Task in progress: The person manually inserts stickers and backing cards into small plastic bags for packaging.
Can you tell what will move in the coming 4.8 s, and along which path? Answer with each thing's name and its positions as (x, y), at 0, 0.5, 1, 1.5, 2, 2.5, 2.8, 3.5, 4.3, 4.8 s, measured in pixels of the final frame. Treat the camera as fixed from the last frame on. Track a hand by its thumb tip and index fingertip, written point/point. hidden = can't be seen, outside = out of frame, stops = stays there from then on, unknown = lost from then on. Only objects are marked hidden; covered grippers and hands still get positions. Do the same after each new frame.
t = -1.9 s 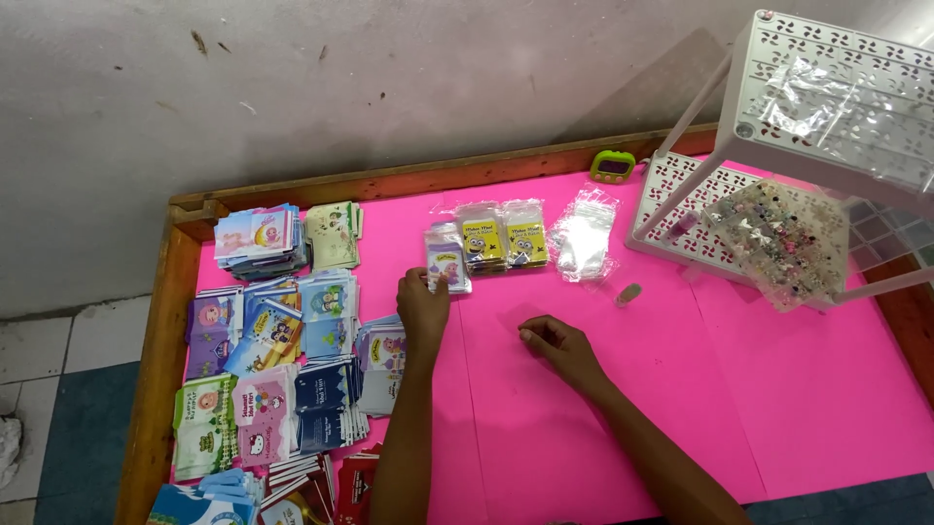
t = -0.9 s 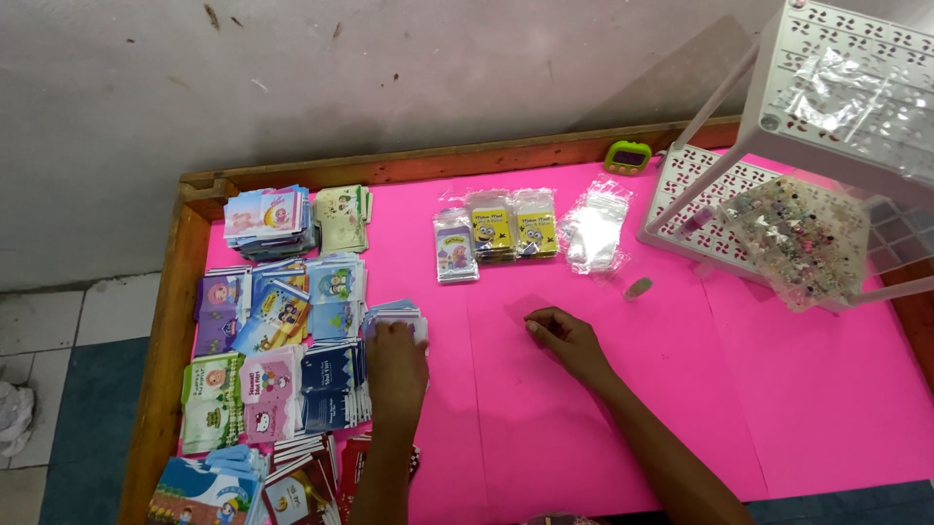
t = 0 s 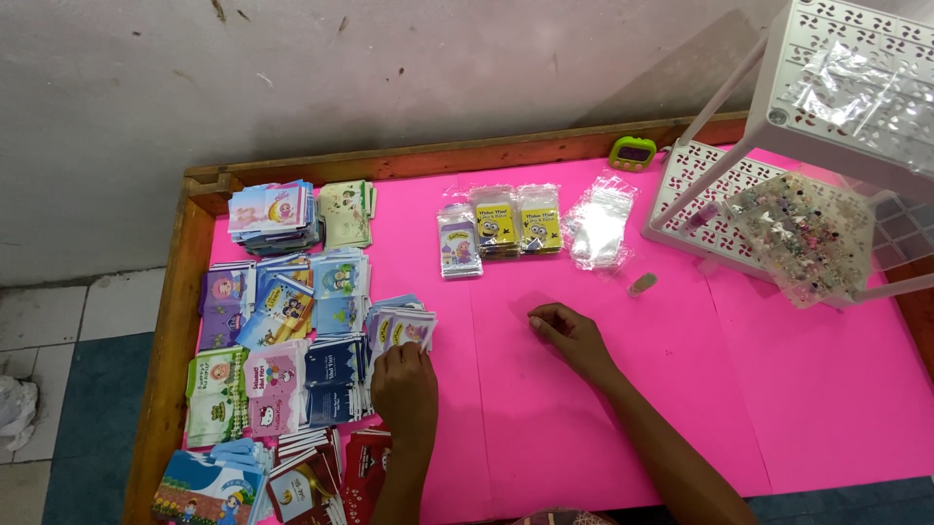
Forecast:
cartoon paper envelope with white inside: (400, 350) (509, 363) (530, 336) (523, 327) (525, 325) (526, 324) (527, 325) stops
small glue stick: (642, 284) (642, 284) (642, 284) (646, 282) (546, 327) (539, 328) (539, 325) (574, 302) (559, 343) (558, 349)
left hand: (418, 352)/(413, 352) (499, 342)/(494, 340) (520, 334)/(496, 303) (522, 326)/(506, 299) (552, 334)/(540, 309) (541, 329)/(539, 320) (542, 332)/(536, 308) (533, 340)/(532, 311) (555, 390)/(530, 311) (556, 389)/(530, 311)
right hand: (535, 324)/(529, 318) (550, 316)/(533, 310) (557, 315)/(562, 321) (625, 289)/(646, 283) (539, 338)/(544, 319) (539, 338)/(541, 324) (538, 341)/(542, 324) (566, 306)/(570, 293) (553, 354)/(550, 337) (556, 360)/(550, 346)

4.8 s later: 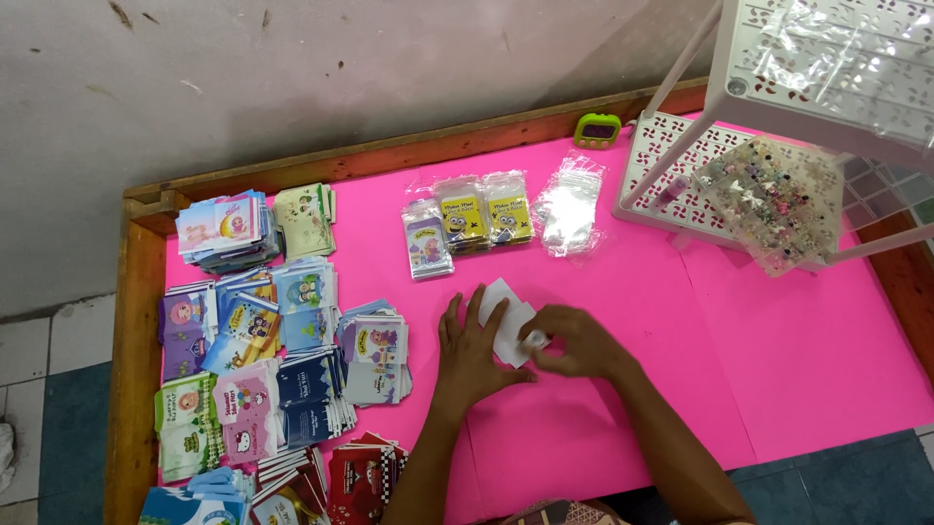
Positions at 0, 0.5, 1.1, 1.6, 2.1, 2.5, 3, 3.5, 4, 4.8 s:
small glue stick: (534, 341) (538, 308) (549, 314) (542, 337) (537, 353) (552, 335) (548, 327) (551, 328) (553, 328) (529, 312)
left hand: (537, 381)/(504, 302) (539, 383)/(505, 303) (540, 383)/(505, 304) (534, 378)/(501, 320) (521, 393)/(502, 332) stops
right hand: (533, 352)/(526, 338) (540, 316)/(533, 299) (543, 321)/(547, 306) (539, 345)/(538, 328) (536, 359)/(532, 342) (546, 344)/(550, 330) (542, 338)/(547, 324) (545, 339)/(550, 321) (550, 337)/(552, 323) (531, 320)/(527, 304)

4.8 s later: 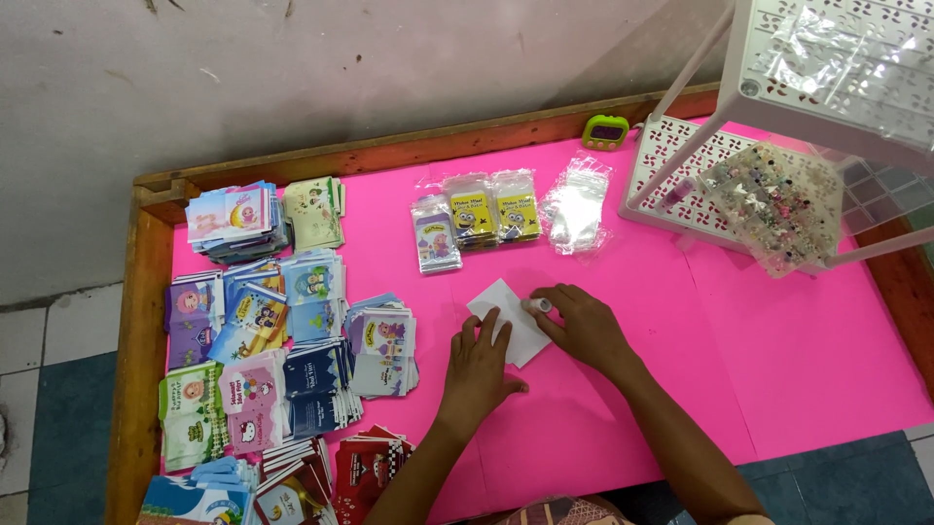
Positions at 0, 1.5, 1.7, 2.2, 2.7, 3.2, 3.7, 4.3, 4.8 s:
small glue stick: (537, 305) (549, 337) (541, 304) (575, 328) (628, 279) stops
left hand: (524, 389)/(507, 327) (526, 383)/(512, 327) (525, 383)/(511, 327) (524, 384)/(509, 329) (522, 370)/(507, 333) (518, 363)/(506, 337) (507, 352)/(506, 338) (504, 355)/(504, 339) (501, 358)/(503, 340)
right hand: (538, 313)/(535, 298) (546, 348)/(548, 330) (539, 313)/(538, 296) (579, 335)/(576, 323) (617, 299)/(624, 275) (620, 293)/(649, 260) (534, 359)/(531, 354) (519, 356)/(532, 353) (552, 337)/(561, 337)

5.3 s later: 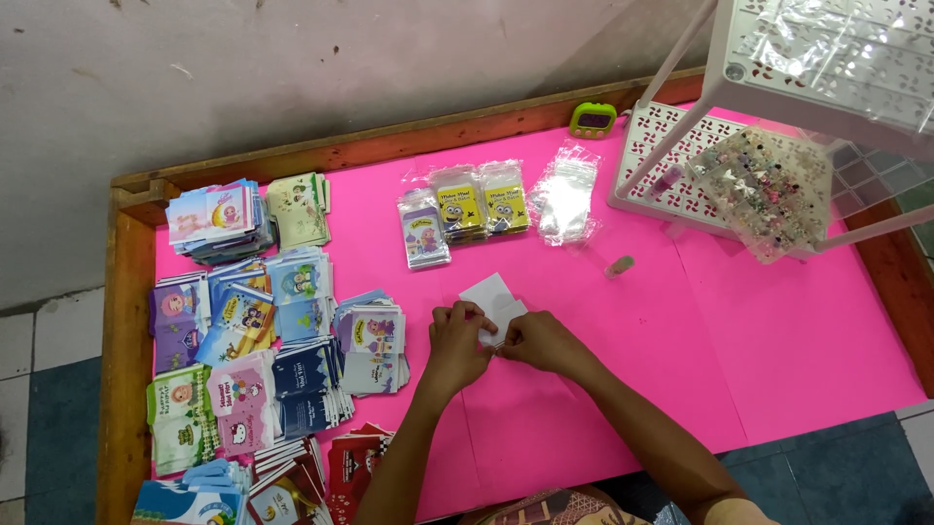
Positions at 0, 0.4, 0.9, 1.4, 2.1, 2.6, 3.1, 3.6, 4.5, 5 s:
cartoon paper envelope with white inside: (495, 311) (494, 312) (498, 311) (499, 341) stops
left hand: (489, 352)/(491, 336) (488, 352)/(491, 334) (490, 347)/(505, 324) (513, 338)/(508, 313) (501, 340)/(505, 321) (494, 348)/(501, 317) stops
right hand: (501, 352)/(515, 351) (527, 341)/(538, 339) (543, 328)/(548, 314) (530, 326)/(528, 312) (536, 323)/(537, 318) (511, 315)/(521, 312) (520, 314)/(532, 313) (524, 305)/(537, 306) (537, 305)/(546, 308) (521, 313)/(534, 311)

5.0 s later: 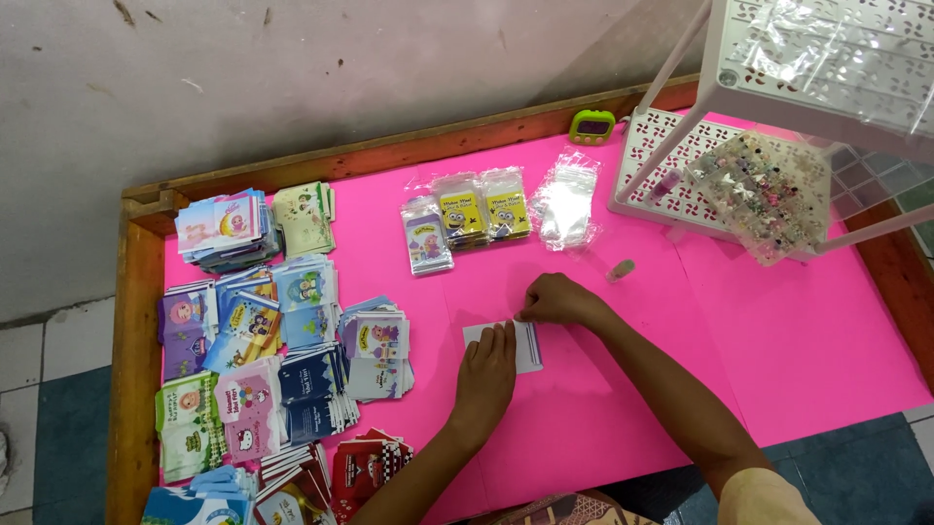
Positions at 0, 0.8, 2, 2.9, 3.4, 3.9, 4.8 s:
cartoon paper envelope with white inside: (504, 347) (502, 344) (519, 282) (516, 293) (504, 299) (523, 313) (517, 344)
left hand: (502, 358)/(505, 323) (497, 356)/(505, 319) (522, 321)/(512, 315) (509, 324)/(501, 314) (489, 316)/(499, 307) (517, 327)/(516, 322) (513, 321)/(511, 317)
right hand: (524, 320)/(537, 318) (530, 329)/(536, 315) (520, 318)/(524, 315) (535, 306)/(541, 299) (536, 311)/(527, 302) (538, 307)/(532, 301) (522, 329)/(520, 329)

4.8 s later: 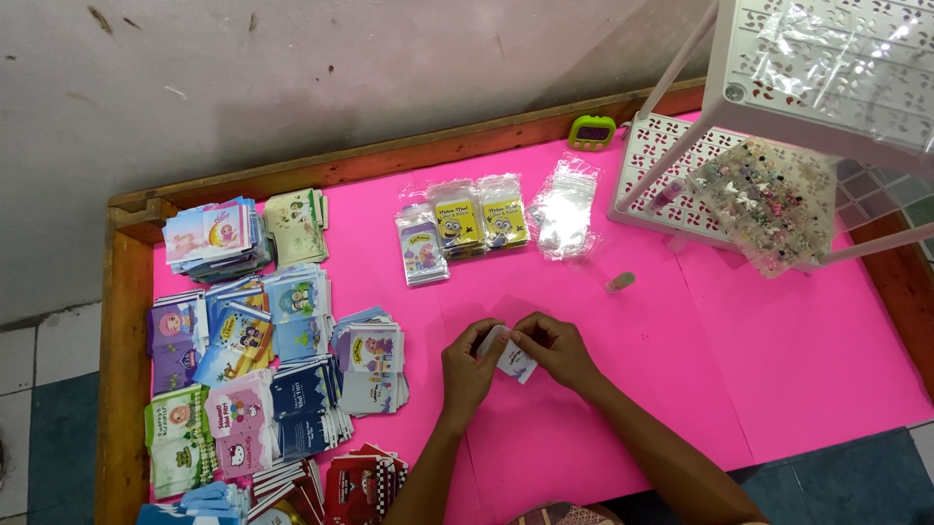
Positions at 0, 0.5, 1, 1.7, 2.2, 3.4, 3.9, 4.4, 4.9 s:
cartoon paper envelope with white inside: (509, 354) (508, 356) (508, 360) (489, 354) (492, 347) (523, 319) (511, 323) (514, 319) (503, 321)
left hand: (505, 331)/(503, 327) (501, 333)/(503, 333) (498, 332)/(501, 335) (473, 325)/(477, 329) (498, 331)/(484, 312) (503, 335)/(507, 333) (492, 328)/(488, 326) (501, 331)/(500, 328) (493, 332)/(491, 329)
right hand: (515, 339)/(513, 338) (513, 342)/(512, 338) (512, 343)/(511, 343) (521, 350)/(521, 352) (513, 356)/(512, 349) (523, 318)/(520, 316) (514, 331)/(522, 325) (512, 342)/(524, 311) (545, 308)/(551, 283)

